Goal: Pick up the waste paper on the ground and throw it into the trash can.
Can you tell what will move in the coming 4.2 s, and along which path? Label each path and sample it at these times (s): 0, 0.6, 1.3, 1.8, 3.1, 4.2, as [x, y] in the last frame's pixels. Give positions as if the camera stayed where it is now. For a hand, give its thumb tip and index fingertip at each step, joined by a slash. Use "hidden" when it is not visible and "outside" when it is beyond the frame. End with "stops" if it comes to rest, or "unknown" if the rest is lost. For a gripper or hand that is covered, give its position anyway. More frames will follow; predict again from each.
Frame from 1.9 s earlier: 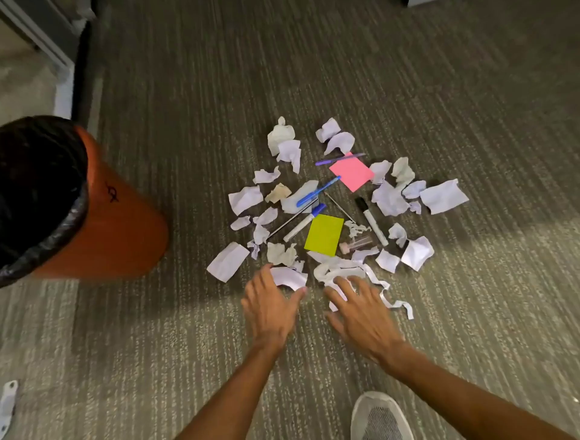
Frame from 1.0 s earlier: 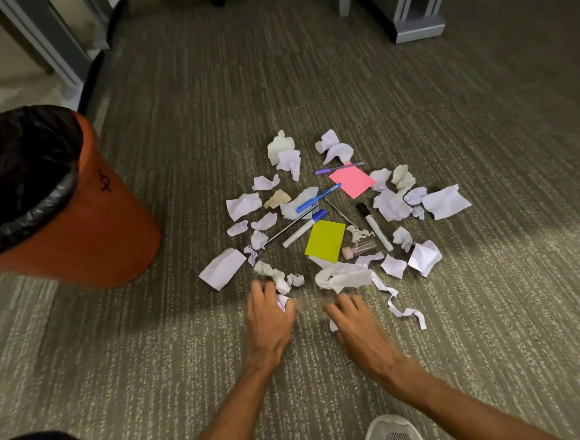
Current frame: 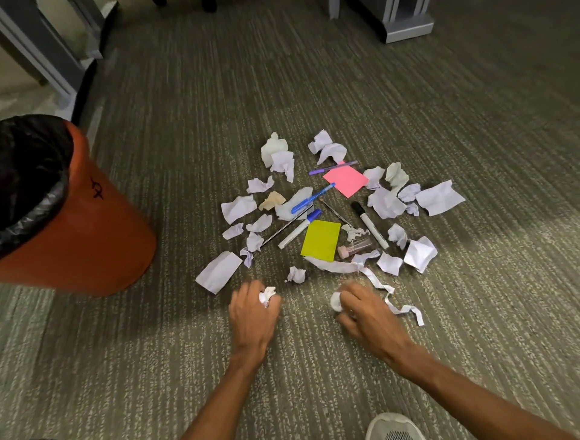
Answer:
crumpled off-white paper: [267, 296] [286, 278] [293, 288] [190, 234] hidden hidden
crumpled white tissue: [337, 301] [334, 290] [330, 277] [251, 221] hidden hidden
flat white paper piece: [218, 271] [218, 271] [218, 271] [218, 271] [218, 271] [196, 248]
left hand: [271, 294]/[264, 289] [304, 273]/[286, 262] [291, 272]/[297, 264] [178, 213]/[183, 208] [162, 208]/[153, 191] [207, 248]/[199, 243]
right hand: [341, 309]/[344, 311] [323, 273]/[336, 259] [326, 271]/[319, 270] [233, 211]/[222, 200] [197, 190]/[187, 178] [268, 227]/[263, 232]

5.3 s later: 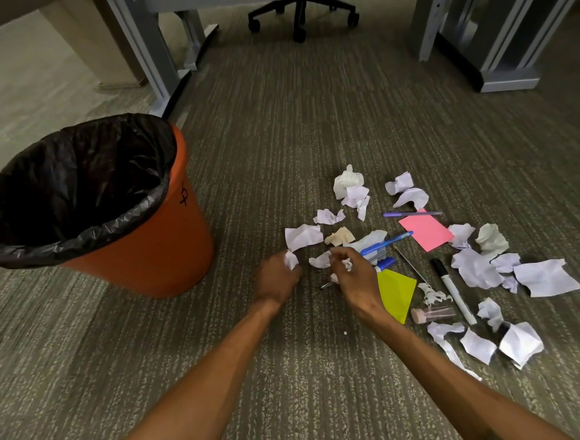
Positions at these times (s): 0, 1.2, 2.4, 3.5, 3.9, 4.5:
creased white paper scrap: [304, 237] [298, 225] [311, 230] hidden hidden hidden
left hand: [298, 265]/[295, 269] [305, 223]/[302, 237] [323, 232]/[328, 239] [4, 110]/[16, 145] [176, 122]/[172, 113] [423, 262]/[424, 217]
right hand: [334, 258]/[329, 254] [355, 240]/[362, 250] [388, 223]/[376, 223] [54, 110]/[73, 117] [191, 127]/[190, 120] [464, 233]/[461, 209]

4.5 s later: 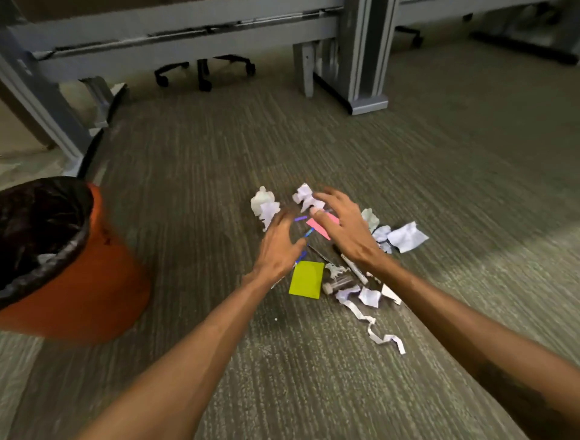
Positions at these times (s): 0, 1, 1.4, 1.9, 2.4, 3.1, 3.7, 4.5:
long twisted paper strip: [372, 328] [363, 331] [346, 292] hidden hidden hidden hidden hidden
crumpled greyish paper: [370, 219] [370, 219] [370, 219] [370, 219] [370, 219] [370, 219] [370, 219] [375, 247]
left hand: [305, 242]/[301, 211] [363, 306]/[358, 288] [335, 273]/[343, 264] [334, 252]/[324, 262] [330, 259]/[327, 261] [349, 241]/[348, 242] [363, 231]/[362, 236] [380, 237]/[369, 235]
right hand: [317, 214]/[315, 200] [367, 299]/[365, 295] [396, 273]/[388, 265] [385, 262]/[385, 262] [379, 253]/[381, 257] [385, 275]/[397, 264] [390, 276]/[397, 279] [400, 260]/[396, 223]

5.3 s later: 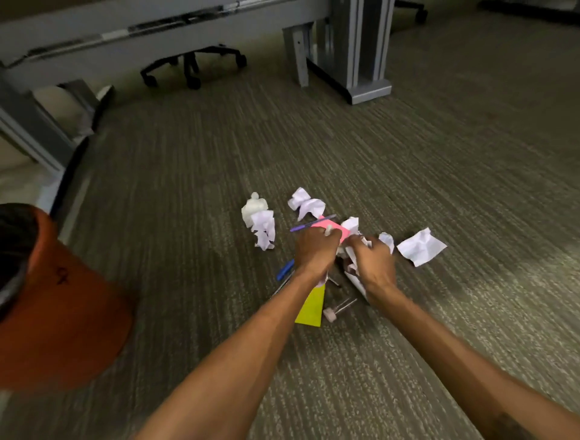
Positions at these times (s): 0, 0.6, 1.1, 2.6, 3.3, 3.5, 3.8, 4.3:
folded white paper piece: [356, 270] [97, 222] outside hidden hidden hidden hidden hidden
wrinkled white paper: hidden [49, 280] outside hidden hidden hidden hidden hidden
crumpled greyish paper: [242, 241] [57, 218] outside hidden hidden hidden hidden hidden
large white paper piece: [421, 247] [421, 247] [421, 247] [421, 247] [406, 250] [405, 258] hidden hidden
left hand: [334, 229]/[332, 247] [33, 200]/[64, 218] outside [324, 262]/[316, 235] [385, 249]/[391, 235] [388, 248]/[394, 248] [381, 242]/[388, 239] [342, 215]/[336, 211]
right hand: [351, 236]/[348, 249] [76, 200]/[78, 203] outside [410, 238]/[413, 215] [396, 259]/[406, 234] [399, 258]/[403, 245] [398, 256]/[397, 249] [372, 235]/[377, 231]

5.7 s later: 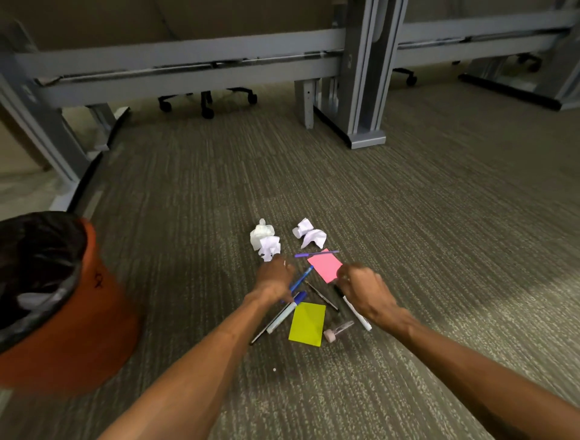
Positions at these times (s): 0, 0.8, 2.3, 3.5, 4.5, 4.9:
curled white paper scrap: [314, 239] [314, 239] [312, 239] [321, 230] hidden hidden
torn white paper scrap: [270, 246] [270, 246] [269, 243] [240, 244] hidden hidden
left hand: [289, 271]/[282, 270] [253, 250]/[255, 256] [256, 239]/[250, 236] [245, 241]/[242, 241] [269, 232]/[258, 238] [252, 232]/[251, 234]
right hand: [339, 279]/[340, 279] [310, 246]/[305, 245] [320, 223]/[320, 224] [321, 226]/[316, 222] [297, 237]/[297, 233] [299, 233]/[300, 232]

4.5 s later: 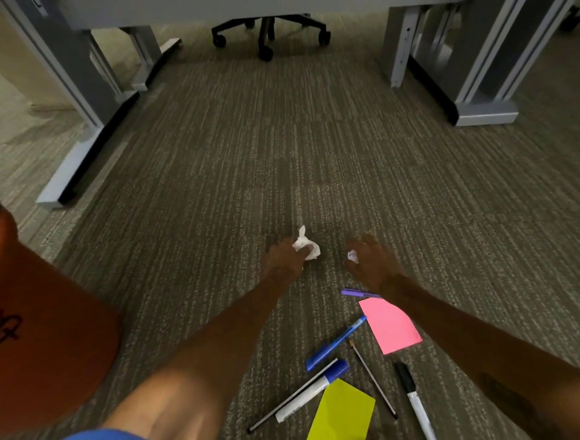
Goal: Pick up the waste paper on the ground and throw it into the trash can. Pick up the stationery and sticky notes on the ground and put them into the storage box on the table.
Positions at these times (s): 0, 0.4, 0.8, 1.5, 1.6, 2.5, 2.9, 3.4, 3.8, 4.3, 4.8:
white marker with blue cap: [312, 390] [312, 390] [312, 390] [312, 390] [312, 390] [312, 390] [312, 390] [312, 390] [326, 375] [321, 367] [295, 354]
white marker with black cap: [416, 403] [416, 403] [416, 403] [416, 403] [416, 403] [416, 403] [416, 403] [416, 403] [410, 384] [406, 367] [394, 375]
thin black and silver pen: [293, 396] [293, 396] [293, 396] [293, 396] [293, 396] [293, 396] [293, 396] [293, 396] [293, 396] [252, 417] [314, 370]
small crumpled white paper: [353, 256] [357, 255] [324, 278] outside outside hidden hidden hidden hidden hidden hidden
crumpled off-white tissue: [305, 245] [286, 242] [268, 265] outside outside hidden hidden hidden hidden hidden hidden
left hand: [311, 246]/[294, 248] [284, 248]/[283, 248] [255, 267]/[267, 262] outside outside outside [253, 304]/[256, 280] [321, 380]/[322, 360] [320, 399]/[328, 384] [317, 396]/[317, 368] [305, 372]/[291, 368]
right hand: [350, 262]/[351, 253] [356, 260]/[357, 257] [309, 259]/[313, 247] outside outside outside [268, 290]/[256, 289] [400, 378]/[390, 369] [417, 410]/[413, 371] [409, 398]/[411, 368] [386, 402]/[390, 414]

